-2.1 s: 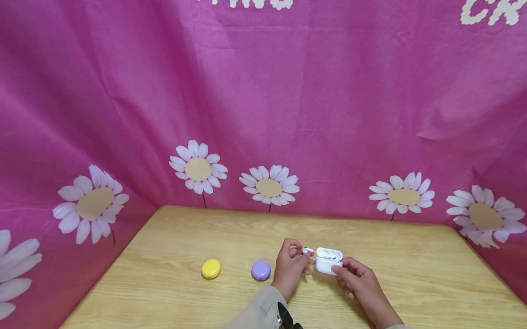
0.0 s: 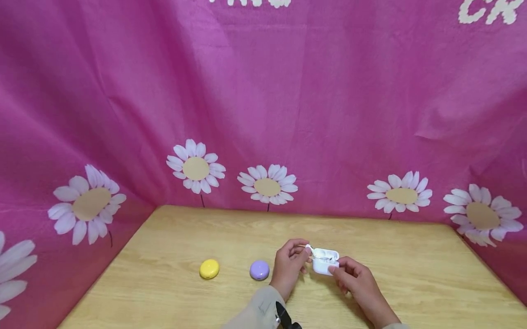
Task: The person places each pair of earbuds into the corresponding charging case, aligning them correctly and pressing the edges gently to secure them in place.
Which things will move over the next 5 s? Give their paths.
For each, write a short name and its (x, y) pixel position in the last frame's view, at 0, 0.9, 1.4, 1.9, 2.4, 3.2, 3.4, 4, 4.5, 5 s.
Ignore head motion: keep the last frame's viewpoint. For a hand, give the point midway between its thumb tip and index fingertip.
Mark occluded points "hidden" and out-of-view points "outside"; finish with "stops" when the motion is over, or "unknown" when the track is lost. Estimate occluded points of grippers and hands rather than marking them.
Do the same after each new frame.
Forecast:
white earbud: (310, 248) (309, 248) (301, 246) (299, 244) (306, 247) (312, 251) stops

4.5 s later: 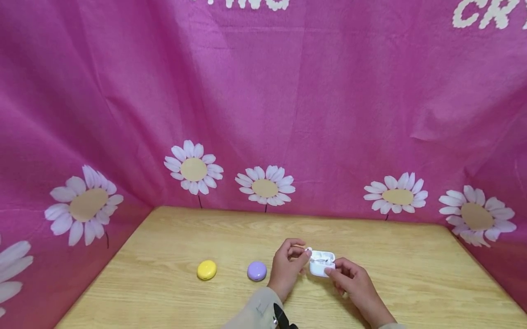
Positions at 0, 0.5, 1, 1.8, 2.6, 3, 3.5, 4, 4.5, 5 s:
white earbud: (310, 250) (311, 253) (314, 256) (317, 258) (318, 259) (319, 259) (318, 259) (318, 260) (316, 261) (312, 264)
left hand: (310, 244) (314, 248) (316, 250) (318, 254) (319, 254) (319, 253) (311, 247) (313, 259) (312, 263) (311, 265)

